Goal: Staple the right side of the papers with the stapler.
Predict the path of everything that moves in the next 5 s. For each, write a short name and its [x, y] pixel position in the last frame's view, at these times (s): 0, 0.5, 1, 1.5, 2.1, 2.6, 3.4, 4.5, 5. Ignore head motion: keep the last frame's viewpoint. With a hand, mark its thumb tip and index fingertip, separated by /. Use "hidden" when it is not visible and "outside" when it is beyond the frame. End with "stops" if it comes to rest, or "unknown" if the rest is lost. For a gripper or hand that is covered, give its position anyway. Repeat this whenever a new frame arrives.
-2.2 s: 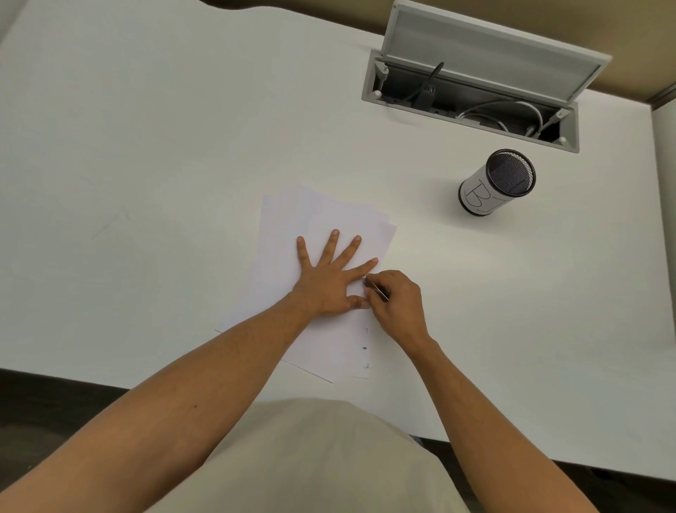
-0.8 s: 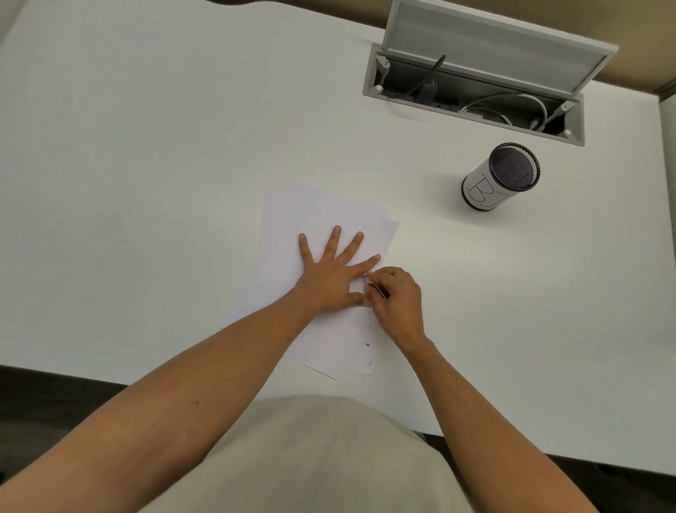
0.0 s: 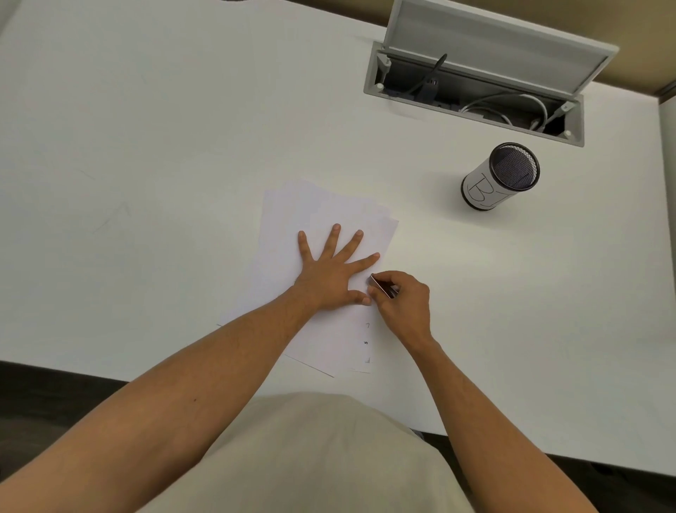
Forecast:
small silver stapler: [384, 287] [389, 287] [383, 285] [375, 289] [379, 285] [375, 289] [379, 288] [410, 285] [423, 277]
right hand: [372, 287]/[371, 278] [378, 285]/[378, 275] [374, 285]/[371, 278] [369, 288]/[366, 286] [372, 283]/[370, 278] [368, 289]/[367, 287] [369, 284]/[368, 282] [403, 281]/[401, 276] [420, 267]/[415, 265]

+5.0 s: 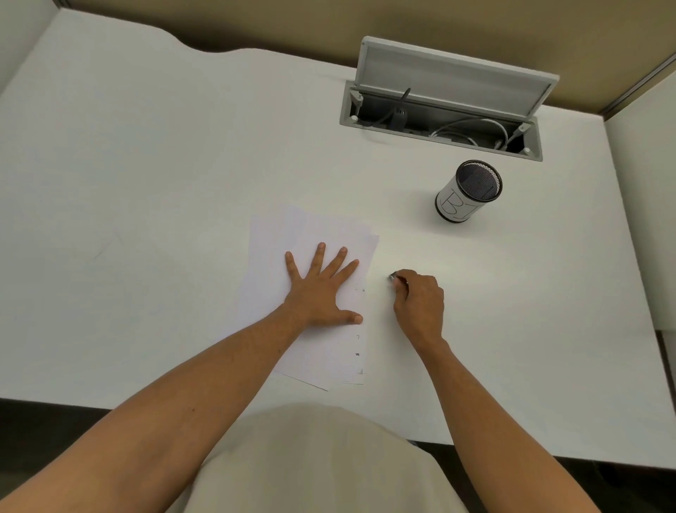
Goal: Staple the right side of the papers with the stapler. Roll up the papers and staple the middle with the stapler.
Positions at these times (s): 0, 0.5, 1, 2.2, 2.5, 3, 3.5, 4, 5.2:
stack of white papers: [298, 294] [303, 295] [304, 296] [360, 282] [357, 276] [357, 276] [357, 279] stops
small silver stapler: [401, 283] [416, 291] [416, 291] [416, 291] [416, 291] [410, 280] [389, 260] [385, 256] [385, 256]
left hand: [364, 317]/[354, 257] [366, 319]/[351, 252] [363, 315]/[346, 248] [373, 260]/[377, 263] [362, 256]/[353, 240] [359, 251]/[356, 234] [370, 254]/[366, 236] [372, 260]/[369, 241] [367, 259]/[373, 242]
right hand: [402, 278]/[397, 277] [372, 303]/[379, 291] [360, 299]/[372, 286] [377, 243]/[364, 251] [399, 263]/[400, 256] [410, 287]/[406, 276] [391, 266]/[385, 251] [396, 265]/[388, 244] [388, 263]/[385, 245]

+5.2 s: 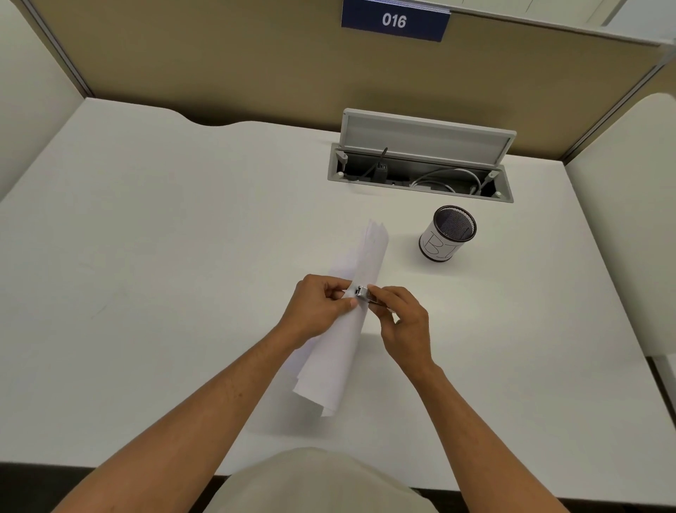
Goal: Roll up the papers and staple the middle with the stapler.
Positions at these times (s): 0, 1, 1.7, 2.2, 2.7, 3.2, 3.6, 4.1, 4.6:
small silver stapler: [370, 296] [378, 294] [374, 300] [373, 296] [374, 298] [374, 293] [380, 302] [393, 318] hidden
left hand: [355, 300]/[359, 284] [350, 283]/[346, 282] [348, 285]/[347, 286] [348, 278]/[343, 288] [347, 278]/[345, 289] [344, 274]/[342, 287] [341, 276]/[339, 286] [342, 282]/[338, 277] [342, 287]/[341, 275]
right hand: [376, 302]/[372, 286] [366, 300]/[366, 284] [360, 304]/[365, 288] [365, 302]/[364, 288] [357, 297]/[363, 284] [359, 293]/[365, 281] [376, 304]/[382, 291] [396, 325]/[390, 321] [365, 285]/[364, 285]

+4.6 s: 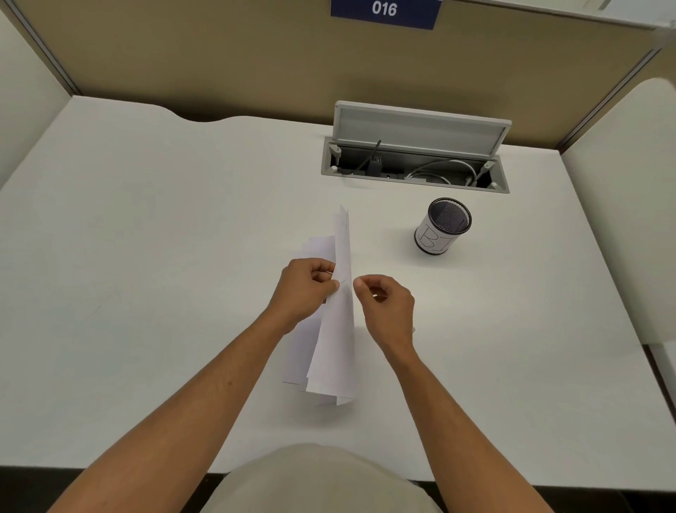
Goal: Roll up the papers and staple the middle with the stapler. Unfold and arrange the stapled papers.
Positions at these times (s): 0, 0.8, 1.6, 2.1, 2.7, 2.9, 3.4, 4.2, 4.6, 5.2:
stack of white papers: [333, 311] [331, 299] [333, 291] [331, 288] [332, 280] [335, 279] [335, 265] [328, 301] [332, 305] [326, 308]
left hand: [336, 283]/[335, 271] [339, 272]/[342, 255] [342, 265]/[344, 250] [344, 265]/[343, 250] [340, 268]/[346, 252] [340, 266]/[347, 254] [338, 245]/[345, 236] [285, 269]/[290, 256] [285, 278]/[292, 265] [286, 275]/[281, 266]
right hand: [359, 280]/[358, 280] [349, 273]/[347, 284] [350, 270]/[347, 281] [350, 269]/[345, 276] [351, 271]/[339, 284] [349, 271]/[342, 281] [389, 259]/[390, 264] [454, 212]/[450, 211] [458, 216]/[455, 209] [373, 280]/[383, 271]

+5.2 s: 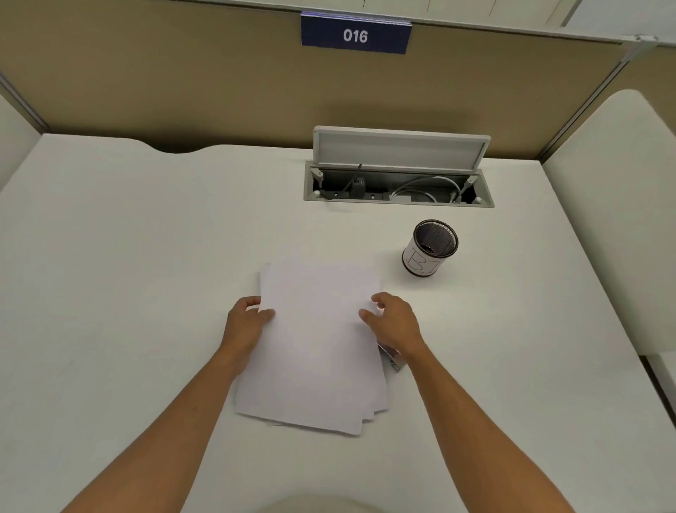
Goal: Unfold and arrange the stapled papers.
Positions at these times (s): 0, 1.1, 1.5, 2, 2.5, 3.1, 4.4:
stack of white papers: [315, 344] [309, 248] [311, 262] [313, 267] [317, 261] [301, 235] [321, 258]
left hand: [271, 311]/[266, 302] [256, 251]/[237, 225] [272, 271]/[244, 245] [271, 271]/[245, 254] [279, 269]/[271, 258] [267, 259]/[267, 251] [259, 270]/[253, 253]
right hand: [362, 311]/[372, 299] [365, 252]/[369, 237] [350, 283]/[362, 254] [351, 280]/[362, 252] [352, 274]/[358, 253] [363, 281]/[397, 273] [382, 274]/[390, 253]

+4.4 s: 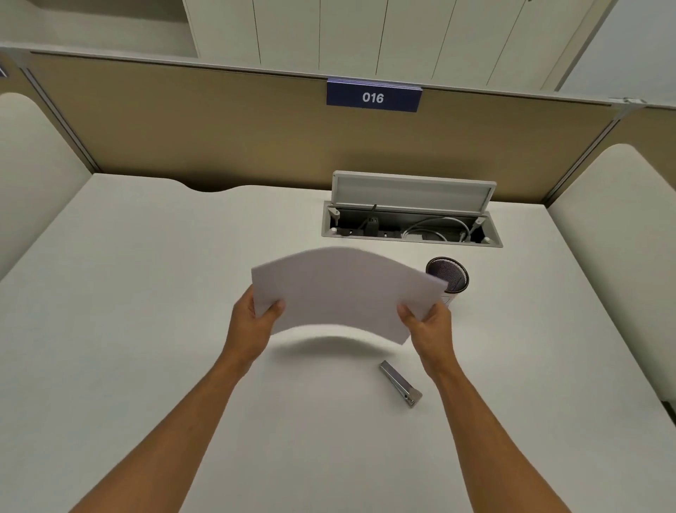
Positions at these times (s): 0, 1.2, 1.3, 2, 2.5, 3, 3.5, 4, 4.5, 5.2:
stack of white papers: [340, 289] [343, 286] [340, 280] [334, 338] [322, 325] [321, 327] [321, 326] [306, 314] stops
small silver stapler: [400, 383] [400, 383] [400, 383] [397, 384] [395, 385] [394, 382] [374, 393] [361, 390] [359, 386] [362, 382]
left hand: [282, 299]/[278, 283] [284, 307]/[280, 297] [288, 311]/[282, 296] [316, 359]/[311, 345] [306, 360]/[301, 347] [306, 360]/[300, 347] [309, 359]/[304, 347] [308, 351]/[300, 342] [311, 351]/[302, 343] [313, 348]/[304, 341]
right hand: [397, 306]/[404, 287] [402, 320]/[427, 303] [401, 321]/[427, 310] [361, 351]/[360, 343] [401, 369]/[409, 363] [385, 383]/[407, 387] [375, 379]/[367, 391] [360, 372]/[346, 384] [361, 369]/[345, 379] [360, 365]/[350, 375]

